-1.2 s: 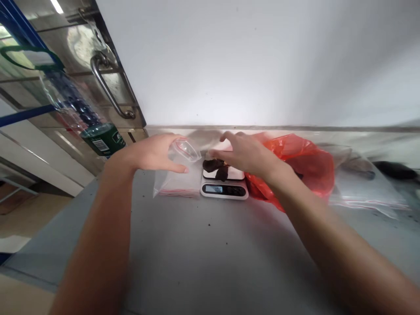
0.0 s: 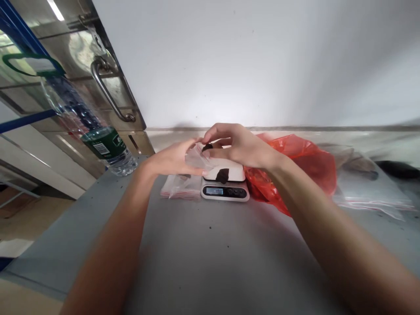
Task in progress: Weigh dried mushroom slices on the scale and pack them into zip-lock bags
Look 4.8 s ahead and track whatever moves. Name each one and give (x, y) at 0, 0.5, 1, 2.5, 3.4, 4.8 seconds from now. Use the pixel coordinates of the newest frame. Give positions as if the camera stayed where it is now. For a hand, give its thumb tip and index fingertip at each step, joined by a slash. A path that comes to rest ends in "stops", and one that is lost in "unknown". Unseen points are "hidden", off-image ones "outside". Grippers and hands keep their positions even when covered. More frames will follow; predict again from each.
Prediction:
clear zip-lock bag: (187, 168) (185, 168) (183, 177) (233, 150) (222, 136) (236, 162)
clump of dark mushroom slices: (208, 149) hidden hidden (227, 174) (228, 163) (223, 178)
single dark mushroom slice: (222, 175) (222, 174) (229, 173) (236, 177) (238, 156) (235, 182)
left hand: (213, 173)/(206, 140) (201, 171)/(198, 148) (203, 185)/(204, 161) (227, 155)/(227, 152) (206, 116)/(209, 121) (226, 140)/(224, 143)
right hand: (203, 156)/(203, 148) (219, 180)/(216, 168) (226, 178)/(233, 170) (244, 159)/(244, 148) (232, 138)/(250, 144) (244, 152)/(262, 152)

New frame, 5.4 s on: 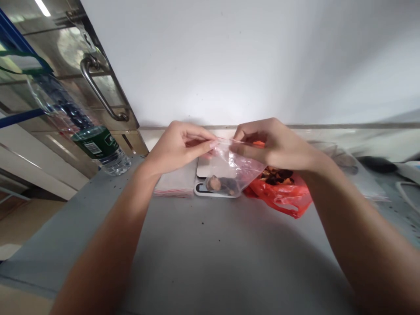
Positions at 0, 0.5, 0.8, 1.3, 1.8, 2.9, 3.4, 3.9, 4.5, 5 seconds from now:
clear zip-lock bag: (230, 166) (227, 169) (225, 167) (225, 159) (306, 156) (350, 161) (350, 161) (350, 161) (350, 161) hidden
clump of dark mushroom slices: (215, 183) (212, 185) (211, 179) (208, 176) (269, 166) hidden hidden hidden hidden hidden
single dark mushroom slice: (230, 186) (228, 188) (226, 182) (222, 177) (286, 182) hidden hidden hidden hidden hidden
handful of brown mushroom slices: hidden hidden hidden hidden hidden hidden hidden hidden (278, 165) (299, 160)
left hand: (220, 147)/(223, 146) (218, 146)/(221, 149) (221, 147)/(220, 156) (207, 141)/(207, 150) (324, 95)/(319, 96) (293, 181)/(288, 190) (266, 190)/(264, 186) (251, 180)/(249, 188) (249, 183)/(248, 193) (234, 162)/(235, 157)
right hand: (225, 153)/(242, 159) (226, 149)/(234, 159) (218, 152)/(234, 161) (244, 147)/(262, 151) (316, 149)/(289, 153) (346, 149)/(333, 138) (278, 189)/(273, 179) unknown

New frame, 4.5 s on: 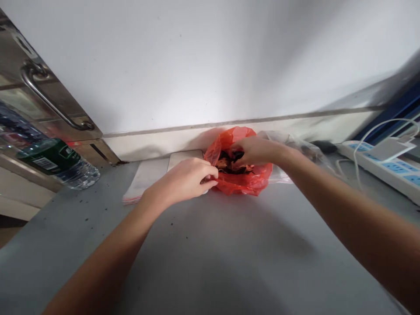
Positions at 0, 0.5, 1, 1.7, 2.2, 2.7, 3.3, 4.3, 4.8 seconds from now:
handful of brown mushroom slices: (239, 159) (242, 155) (176, 155) (169, 168) stops
clear zip-lock bag: hidden hidden hidden hidden (145, 184) (145, 183) (144, 185) (143, 183) (139, 173)
left hand: (211, 181)/(211, 190) (190, 163)/(197, 157) (153, 175)/(159, 165) (165, 169)/(169, 163) (146, 195)/(153, 184) (142, 193)/(146, 196) (140, 193)/(144, 198) (141, 177)/(143, 177) (145, 156)/(143, 158)
right hand: (235, 165)/(235, 164) (239, 160)/(242, 156) (178, 156)/(178, 151) (182, 154)/(182, 154) (205, 154)/(202, 151) (225, 162)/(222, 161) (192, 161)/(181, 161) unknown

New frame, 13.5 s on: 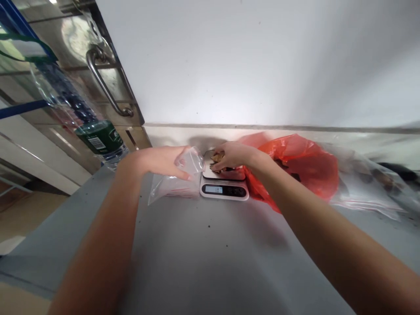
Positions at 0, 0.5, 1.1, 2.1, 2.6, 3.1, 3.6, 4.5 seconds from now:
handful of brown mushroom slices: (220, 160) (226, 158) (228, 147) (210, 187) (258, 174) (254, 178) (245, 169) (252, 188)
clear zip-lock bag: (177, 177) (183, 178) (189, 175) (210, 164) (249, 153) (245, 158) (241, 154) (250, 168)
left hand: (192, 180)/(196, 156) (199, 184)/(202, 167) (211, 182)/(204, 152) (243, 146)/(234, 150) (244, 160)/(235, 148) (236, 138)/(232, 141) (224, 133)/(222, 135) (238, 142)/(233, 152)
right hand: (214, 172)/(213, 165) (226, 167)/(225, 162) (217, 154)/(217, 149) (248, 152)/(246, 148) (260, 134)/(284, 135) (267, 145)/(286, 137) (268, 144)/(285, 147) (260, 153)/(280, 155)

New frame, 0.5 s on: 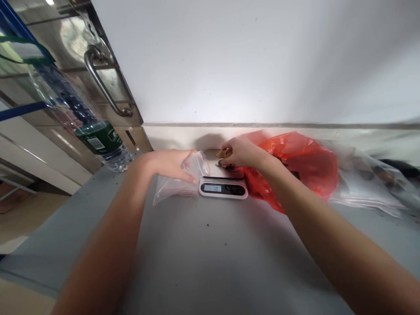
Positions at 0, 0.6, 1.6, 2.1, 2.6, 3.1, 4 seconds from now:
handful of brown mushroom slices: (225, 157) (226, 146) (207, 186) (254, 173) (250, 177) (242, 168) (248, 187)
clear zip-lock bag: (182, 178) (188, 175) (207, 164) (246, 152) (242, 157) (239, 153) (247, 167)
left hand: (198, 183)/(201, 166) (210, 181)/(203, 151) (238, 145)/(232, 149) (241, 159)/(233, 147) (233, 137)/(229, 140) (221, 132)/(220, 134) (235, 141)/(231, 151)
right hand: (225, 166)/(224, 161) (215, 153)/(215, 149) (245, 151)/(243, 147) (256, 133)/(280, 134) (263, 144)/(282, 136) (265, 143)/(282, 145) (256, 152)/(277, 154)

